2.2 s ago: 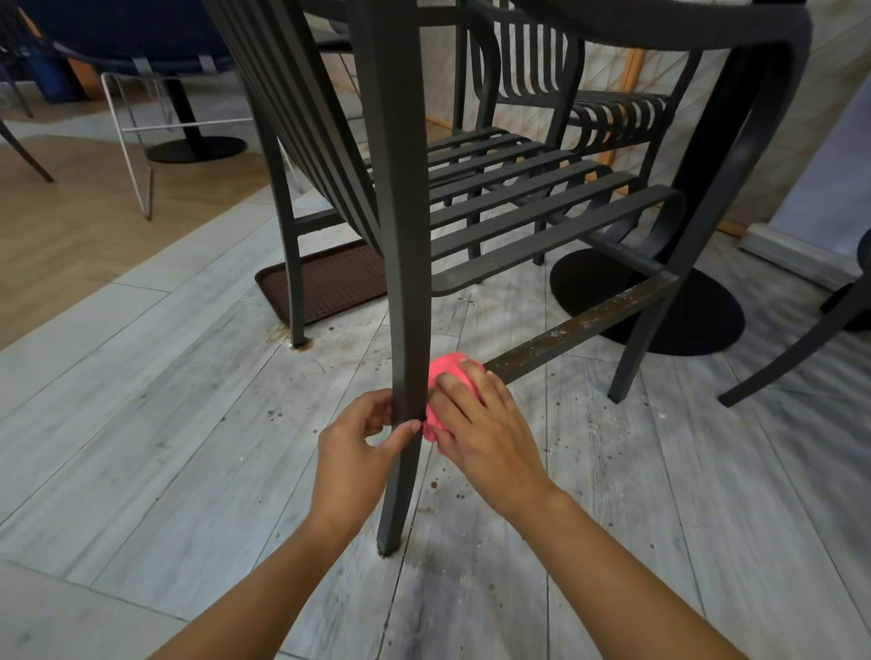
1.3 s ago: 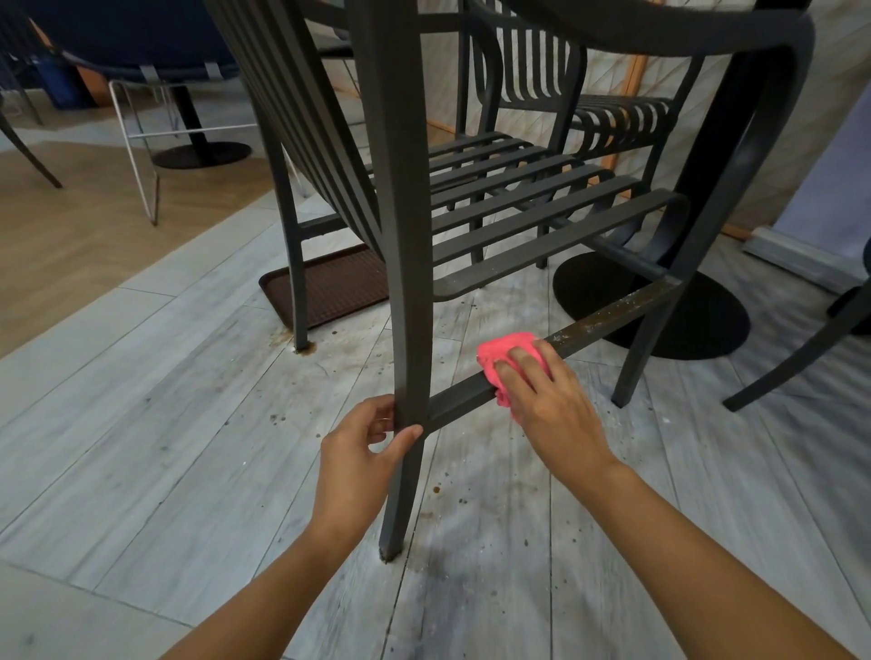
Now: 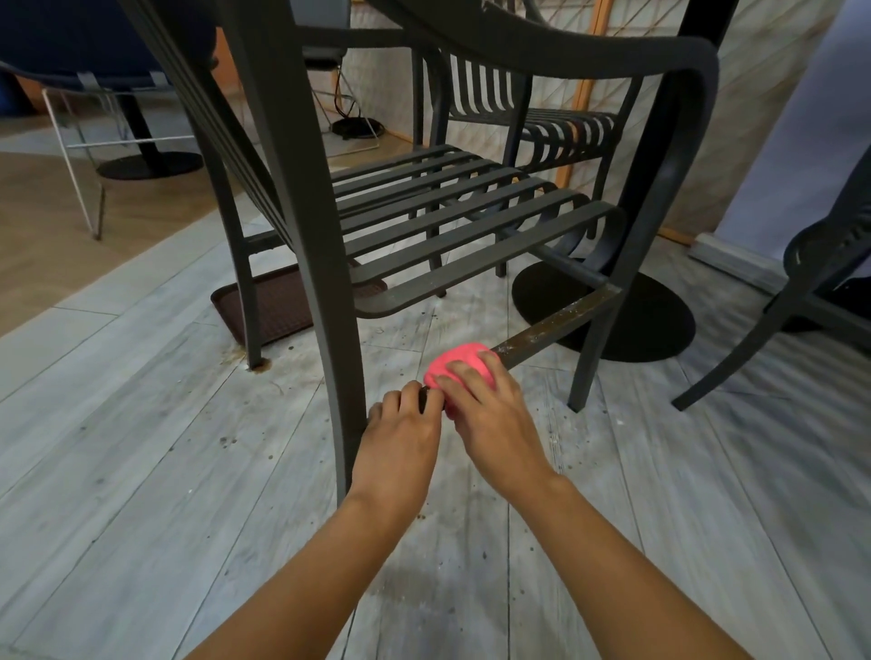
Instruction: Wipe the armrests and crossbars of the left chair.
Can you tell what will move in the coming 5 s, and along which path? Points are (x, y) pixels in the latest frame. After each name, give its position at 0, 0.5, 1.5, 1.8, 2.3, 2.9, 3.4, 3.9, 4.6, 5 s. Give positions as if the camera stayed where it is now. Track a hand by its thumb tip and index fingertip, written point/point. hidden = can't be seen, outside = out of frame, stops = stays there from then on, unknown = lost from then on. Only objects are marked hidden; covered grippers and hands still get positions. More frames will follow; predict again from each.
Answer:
pink cloth: (459, 370) (488, 355) (519, 338) (562, 315) (538, 328) (556, 319) (571, 312) (572, 311) (584, 297) (578, 305)
left hand: (414, 442)/(436, 384) (412, 442)/(435, 390) (429, 440)/(434, 395) (495, 393)/(478, 346) (511, 357)/(506, 337) (510, 354)/(504, 335) (510, 353)/(506, 334) (512, 354)/(506, 334) (558, 323)/(551, 299) (552, 329)/(550, 310)
right hand: (451, 411)/(440, 373) (486, 402)/(474, 360) (518, 381)/(500, 339) (555, 345)/(551, 304) (528, 358)/(512, 327) (554, 354)/(540, 319) (565, 342)/(554, 307) (561, 344)/(552, 312) (581, 306)/(570, 281) (569, 334)/(556, 306)

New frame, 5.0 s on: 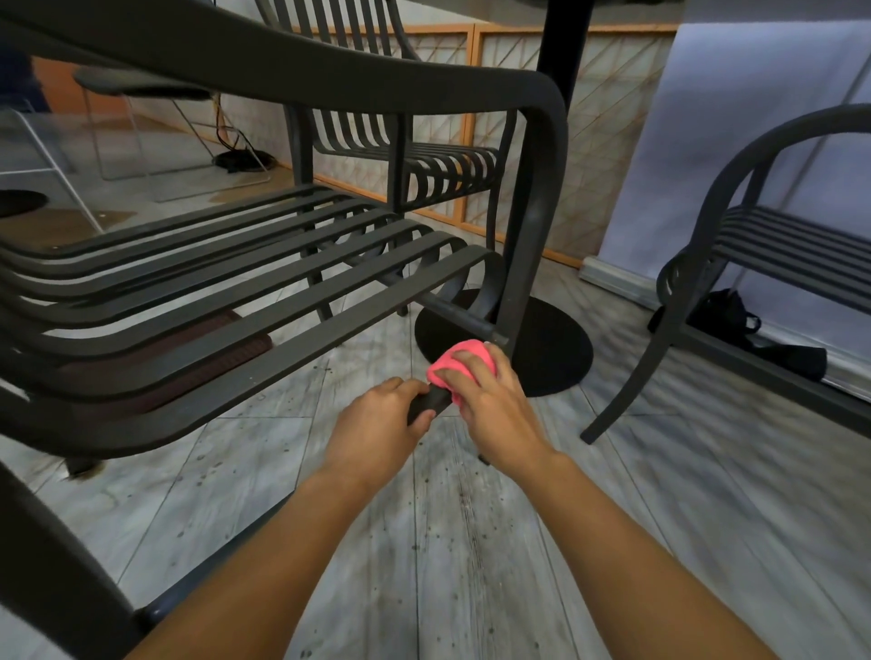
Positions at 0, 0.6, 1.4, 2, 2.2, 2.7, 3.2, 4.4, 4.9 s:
pink cloth: (461, 366) (482, 351) (481, 334) (472, 356) (468, 360) (464, 376) (505, 331) (433, 367) (418, 400)
left hand: (432, 402)/(429, 377) (432, 403)/(431, 374) (432, 403)/(430, 376) (431, 403)/(430, 373) (430, 404)/(430, 373) (430, 407)/(429, 377) (431, 405)/(429, 376) (424, 396)/(415, 377) (372, 390)/(381, 374)
right hand: (456, 401)/(437, 370) (477, 390)/(463, 347) (492, 338)/(492, 299) (473, 355)/(455, 343) (477, 364)/(466, 345) (477, 390)/(462, 367) (513, 326)/(503, 299) (439, 366)/(437, 339) (456, 395)/(426, 385)

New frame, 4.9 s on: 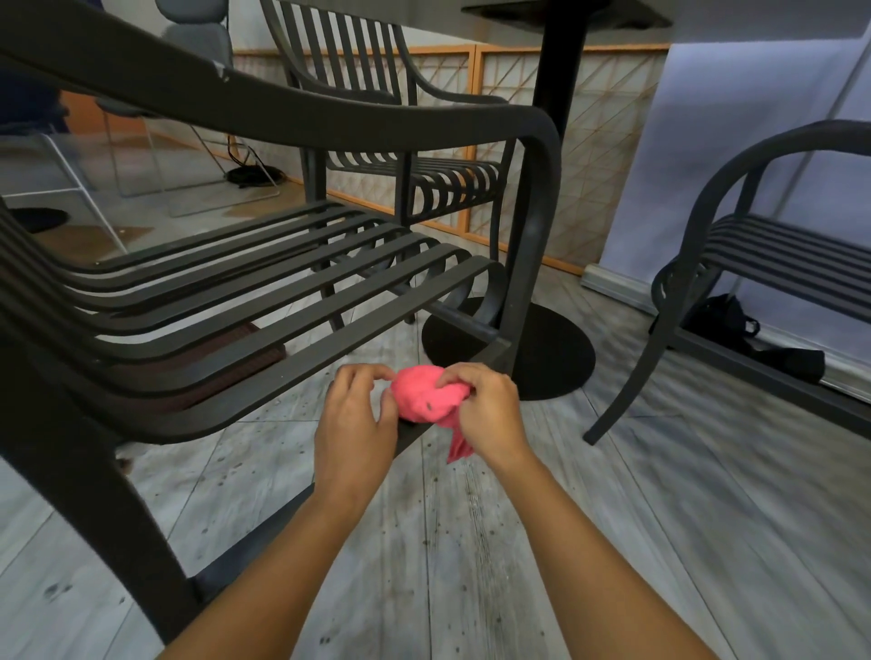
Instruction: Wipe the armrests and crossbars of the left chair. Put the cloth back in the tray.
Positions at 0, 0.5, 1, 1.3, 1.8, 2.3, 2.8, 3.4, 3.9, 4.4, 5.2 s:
pink cloth: (429, 397) (464, 480) (447, 500) (423, 547) outside hidden hidden hidden outside outside outside
left hand: (387, 389)/(395, 374) (412, 421)/(424, 409) (449, 530)/(434, 460) (398, 546)/(400, 503) (122, 642)/(184, 525) unknown
right hand: (463, 393)/(435, 384) (493, 450)/(473, 469) (462, 464)/(452, 461) (438, 503)/(421, 500) outside/(213, 520) unknown

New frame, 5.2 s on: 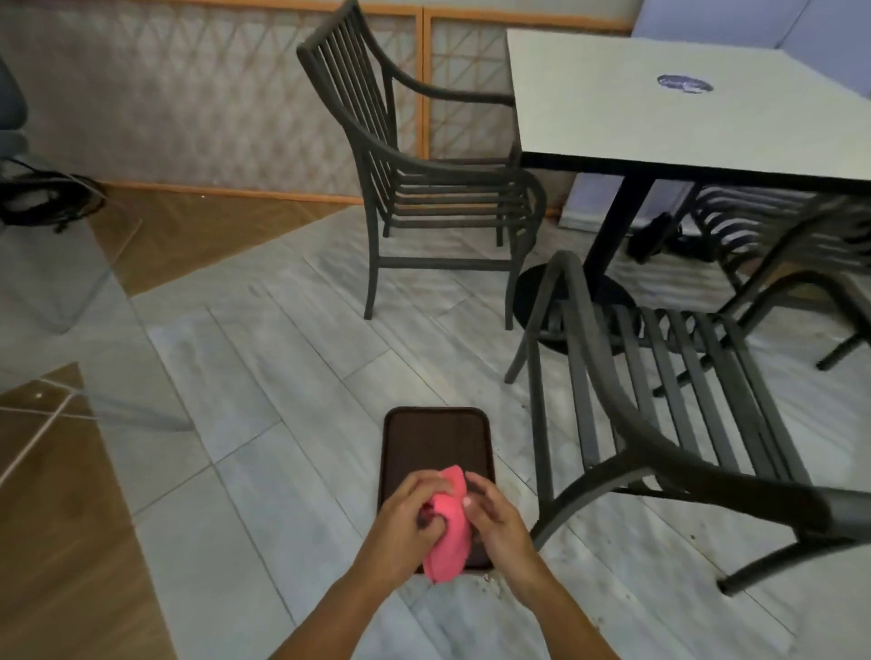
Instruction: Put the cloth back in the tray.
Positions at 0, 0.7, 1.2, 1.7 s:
pink cloth: (448, 524) (438, 489) (425, 465) (427, 468)
left hand: (436, 520)/(455, 490) (428, 498)/(436, 483) (428, 484)/(430, 463) (424, 490)/(424, 466)
right hand: (461, 499)/(461, 474) (445, 481)/(438, 473) (428, 482)/(433, 459) (431, 486)/(435, 465)

